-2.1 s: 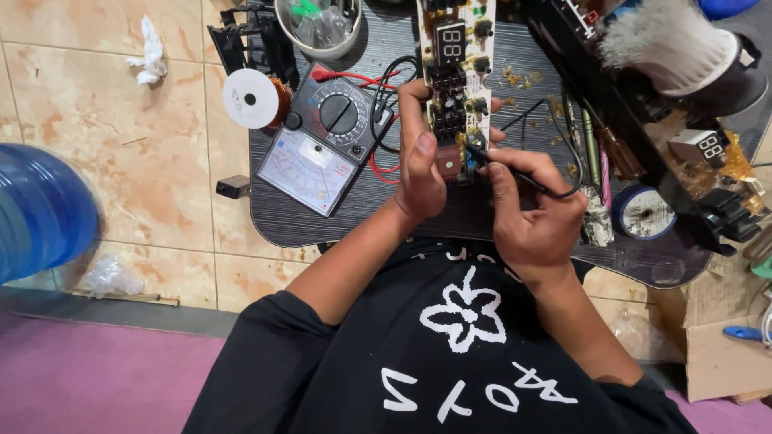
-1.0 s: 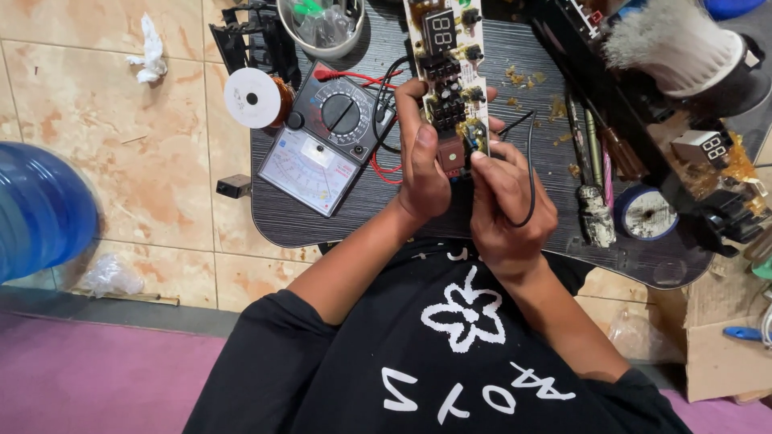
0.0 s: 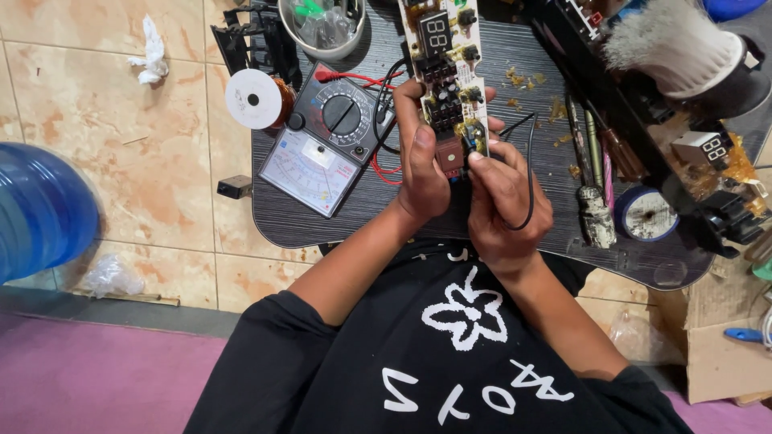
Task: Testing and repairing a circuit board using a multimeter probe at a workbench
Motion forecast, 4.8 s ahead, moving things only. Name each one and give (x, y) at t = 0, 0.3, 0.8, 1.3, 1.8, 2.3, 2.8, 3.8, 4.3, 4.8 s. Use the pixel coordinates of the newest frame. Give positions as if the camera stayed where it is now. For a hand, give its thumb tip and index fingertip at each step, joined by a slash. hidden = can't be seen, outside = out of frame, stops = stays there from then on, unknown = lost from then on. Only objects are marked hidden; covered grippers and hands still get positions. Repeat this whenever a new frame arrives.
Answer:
long white circuit board with digit display: (446, 43) (446, 43) (449, 45) (455, 48) (464, 52) (469, 49) (440, 44) (440, 45) (437, 44) (429, 39)
black multimeter probe: (487, 188) (487, 187) (499, 184) (506, 177) (529, 156) (541, 164) (494, 198) (493, 195) (489, 197) (482, 195)
right hand: (477, 172)/(474, 160) (476, 172)/(474, 160) (486, 167)/(485, 153) (491, 164)/(486, 152) (500, 143)/(496, 146) (509, 151)/(507, 145) (481, 180)/(488, 174) (477, 178)/(483, 170) (476, 177)/(478, 169) (475, 174)/(471, 168)

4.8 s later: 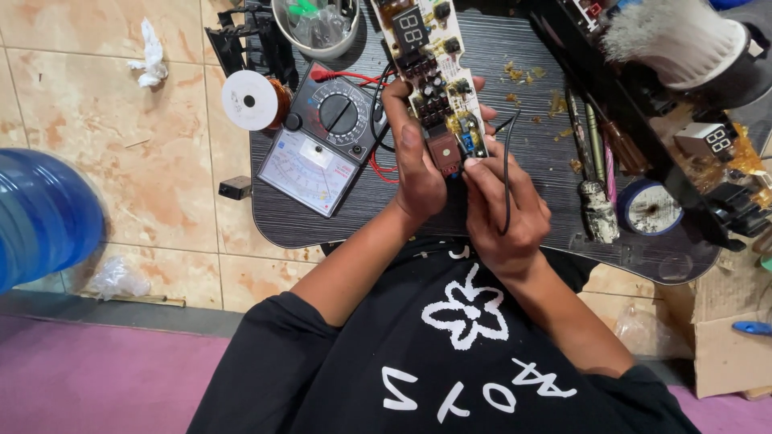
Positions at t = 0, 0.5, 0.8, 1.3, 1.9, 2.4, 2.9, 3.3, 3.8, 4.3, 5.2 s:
long white circuit board with digit display: (423, 36) (418, 33) (416, 31) (418, 32) (426, 40) (428, 40) (437, 44) (431, 50) (422, 53) (404, 82) (408, 87)
black multimeter probe: (481, 193) (478, 190) (478, 189) (478, 187) (494, 191) (489, 191) (493, 192) (494, 194) (512, 204) (524, 178) (521, 183)
left hand: (413, 129)/(430, 87) (410, 129)/(424, 84) (407, 130)/(424, 85) (408, 135)/(426, 83) (420, 138)/(428, 91) (419, 145)/(428, 88) (427, 148)/(435, 90) (424, 131)/(430, 92) (447, 117)/(476, 82) (443, 94)/(471, 75) (466, 108)/(480, 84)
right hand: (473, 171)/(469, 165) (471, 173)/(467, 159) (470, 170)/(466, 159) (473, 171)/(466, 156) (479, 173)/(484, 161) (475, 172)/(477, 160) (477, 174)/(482, 163) (479, 175)/(485, 163) (494, 185)/(501, 173) (509, 166)/(509, 155) (500, 167)/(504, 157)

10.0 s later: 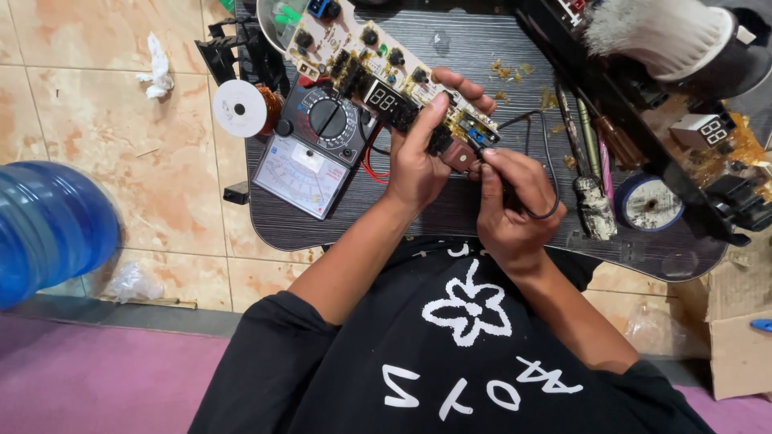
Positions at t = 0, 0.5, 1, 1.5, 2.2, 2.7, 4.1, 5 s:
long white circuit board with digit display: (392, 87) (390, 83) (393, 86) (398, 97) (392, 86) (385, 82) (402, 77) (436, 59)
black multimeter probe: (503, 182) (501, 180) (507, 181) (498, 190) (499, 181) (497, 180) (556, 158) (567, 162)
left hand: (443, 101)/(457, 84) (442, 98)/(456, 81) (442, 99)/(455, 82) (451, 109)/(462, 92) (445, 103)/(456, 83) (440, 97)/(453, 83) (423, 99)/(466, 99) (408, 93)/(490, 78)
right hand: (489, 167)/(489, 156) (486, 165)/(486, 152) (494, 168)/(492, 159) (487, 173)/(485, 162) (487, 166)/(487, 152) (484, 164)/(485, 150) (557, 151)/(543, 149) (579, 161)/(555, 152)

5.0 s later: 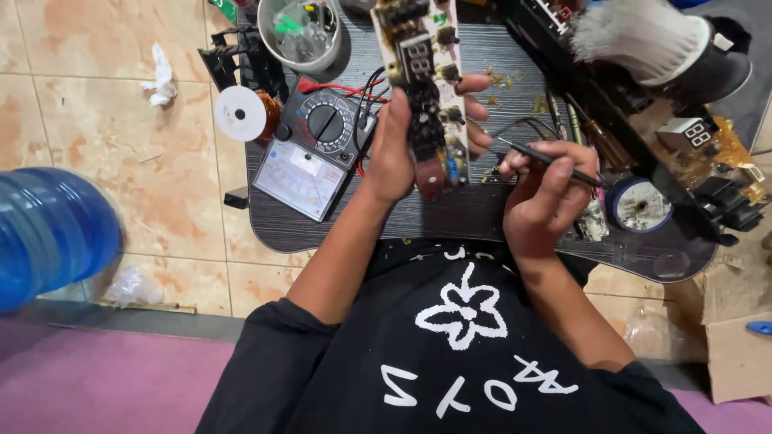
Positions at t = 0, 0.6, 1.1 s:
long white circuit board with digit display: (426, 64) (404, 62) (420, 68)
black multimeter probe: (554, 163) (482, 204) (473, 203)
left hand: (399, 95)/(478, 82) (370, 96)/(462, 92) (385, 98)/(468, 99)
right hand: (565, 161)/(543, 153) (470, 203)/(476, 183) (459, 188)/(460, 179)

